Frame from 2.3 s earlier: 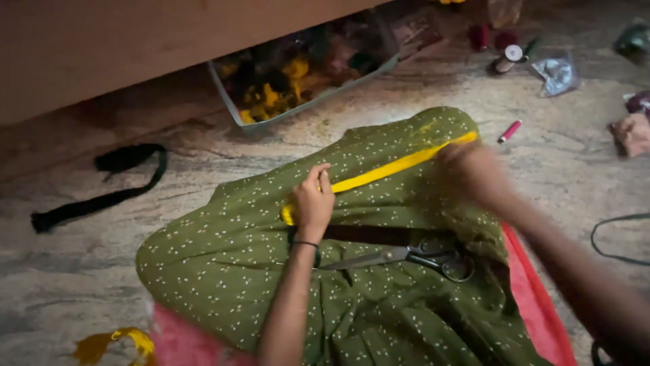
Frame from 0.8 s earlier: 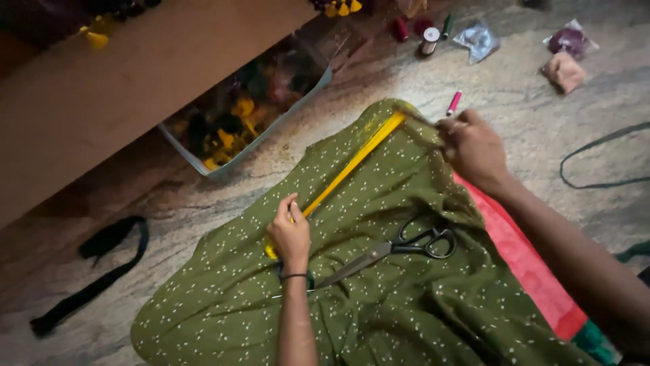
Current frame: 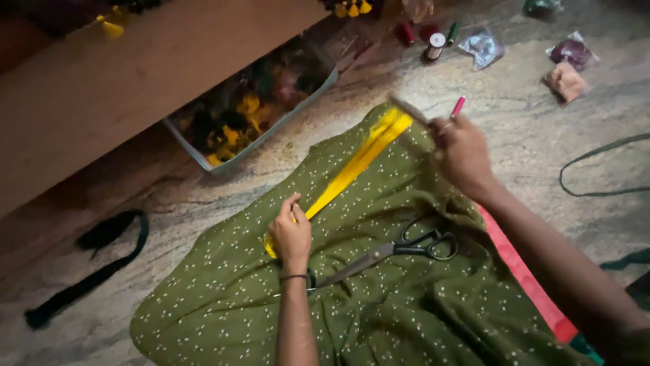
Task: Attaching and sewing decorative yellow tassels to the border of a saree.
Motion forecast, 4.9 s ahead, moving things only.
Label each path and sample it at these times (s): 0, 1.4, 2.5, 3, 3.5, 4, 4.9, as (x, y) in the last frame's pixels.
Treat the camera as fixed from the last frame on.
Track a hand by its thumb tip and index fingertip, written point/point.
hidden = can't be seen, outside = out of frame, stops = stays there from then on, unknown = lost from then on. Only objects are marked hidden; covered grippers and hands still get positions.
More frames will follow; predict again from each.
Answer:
yellow silk thread bundle: (343, 178) (220, 255) (208, 292) (208, 288) (212, 289) (206, 281) (205, 281)
dark comb: (420, 118) (378, 221) stops
long sewing needle: hidden (305, 224) hidden hidden hidden (293, 211) (294, 196)
left hand: (295, 205)/(297, 196) (160, 265)/(157, 252) (286, 224)/(277, 222) (294, 233)/(288, 227) (292, 230)/(288, 222) (269, 227)/(269, 225) (265, 215)/(268, 214)
right hand: (441, 136)/(438, 129) (312, 206)/(318, 213) (297, 228)/(297, 228) (299, 224)/(296, 227) (302, 217)/(298, 220) (304, 213)/(295, 209) (291, 200)/(287, 193)

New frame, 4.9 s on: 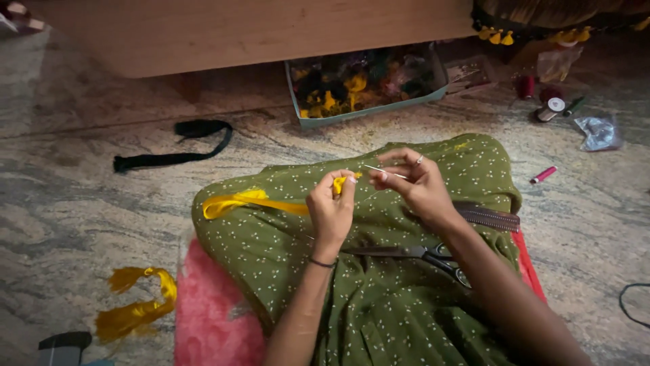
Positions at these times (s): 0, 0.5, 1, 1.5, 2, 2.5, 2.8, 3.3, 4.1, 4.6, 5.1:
yellow silk thread bundle: (276, 204) (277, 208) (280, 209) (288, 208) (294, 200) (288, 200) (287, 199) (284, 197) (288, 209) stops
long sewing needle: (385, 172) (384, 172) (395, 178) (380, 171) (371, 174) hidden hidden hidden hidden (381, 219) (382, 215)
left hand: (350, 176)/(352, 177) (357, 177)/(360, 176) (363, 177)/(367, 177) (362, 172)/(365, 170) (351, 175)/(356, 172) (350, 177)/(354, 175) (350, 180)/(352, 177) (338, 170)/(337, 191) (372, 195)/(369, 186) stops
right hand: (382, 174)/(380, 166) (381, 175)/(380, 174) (386, 178)/(391, 179) (384, 177)/(386, 177) (373, 179)/(374, 180) (366, 183)/(360, 169) (362, 178)/(358, 172) (362, 183)/(362, 176) (372, 185)/(368, 193) (375, 186)/(372, 195) (379, 181)/(375, 190)

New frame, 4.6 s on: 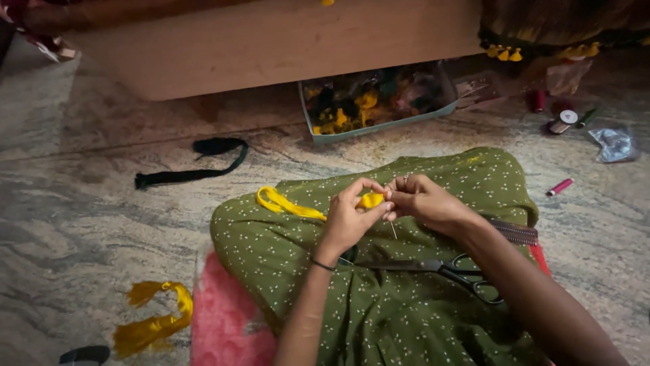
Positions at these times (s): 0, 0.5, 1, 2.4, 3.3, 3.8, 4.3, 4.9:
long sewing needle: (392, 226) (393, 221) hidden hidden hidden (389, 193) (388, 193) (383, 199)
left hand: (388, 203)/(382, 193) (384, 201)/(381, 189) (375, 192)/(375, 191) (370, 195)/(374, 202) (379, 210)/(373, 204) (376, 185)/(378, 191) (379, 191)/(376, 189) (362, 193)/(365, 195)
right hand: (386, 193)/(383, 202) (391, 188)/(387, 197) (386, 196)/(378, 185) (380, 199)/(376, 197) (387, 197)/(382, 201) (395, 200)/(388, 203) (394, 197)/(391, 194) (412, 177)/(421, 152)

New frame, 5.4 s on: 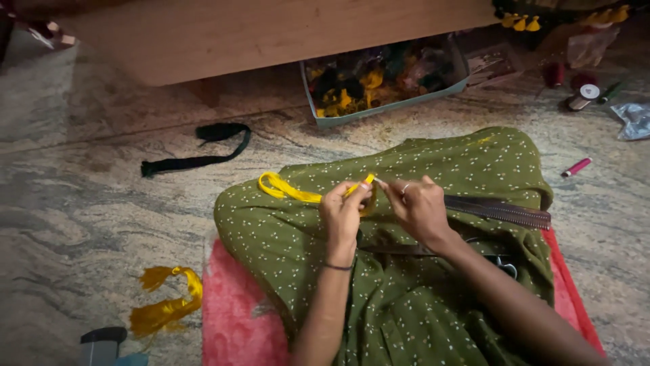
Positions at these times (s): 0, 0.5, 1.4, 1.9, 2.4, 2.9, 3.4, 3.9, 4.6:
yellow silk thread bundle: (307, 196) (300, 191) (297, 193) (311, 193) (302, 194) (357, 178) (396, 128) (405, 158) (429, 144)
long sewing needle: (383, 183) (379, 181) (379, 188) (371, 193) (370, 191) (393, 155) (445, 103) (446, 92) (448, 74)
left hand: (364, 184)/(368, 186) (361, 180)/(358, 176) (365, 188)/(363, 192) (345, 193)/(348, 191) (359, 197)/(356, 201) (323, 213)/(331, 223) (358, 145)/(351, 144) (421, 117)/(423, 113) (434, 104)/(430, 107)
right hand: (383, 186)/(387, 189) (381, 186)/(383, 183) (383, 193)/(389, 190) (372, 199)/(375, 195) (373, 198)/(375, 191) (395, 158)/(395, 159) (449, 105)/(451, 114) (441, 110)/(447, 107) (439, 63)/(442, 76)

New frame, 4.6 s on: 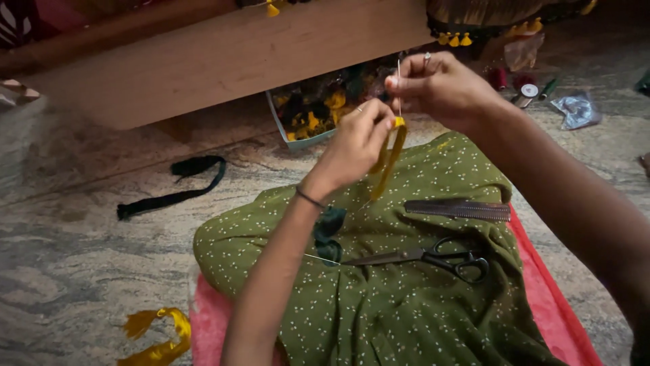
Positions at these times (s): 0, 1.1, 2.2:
yellow silk thread bundle: (392, 156) (410, 121) (400, 127)
long sewing needle: (399, 89) (398, 58) (409, 56)
left hand: (391, 119)/(388, 121) (387, 83)/(395, 78) (396, 95)/(393, 96)
right hand: (390, 80)/(395, 91) (394, 44)/(396, 52) (399, 47)/(407, 52)

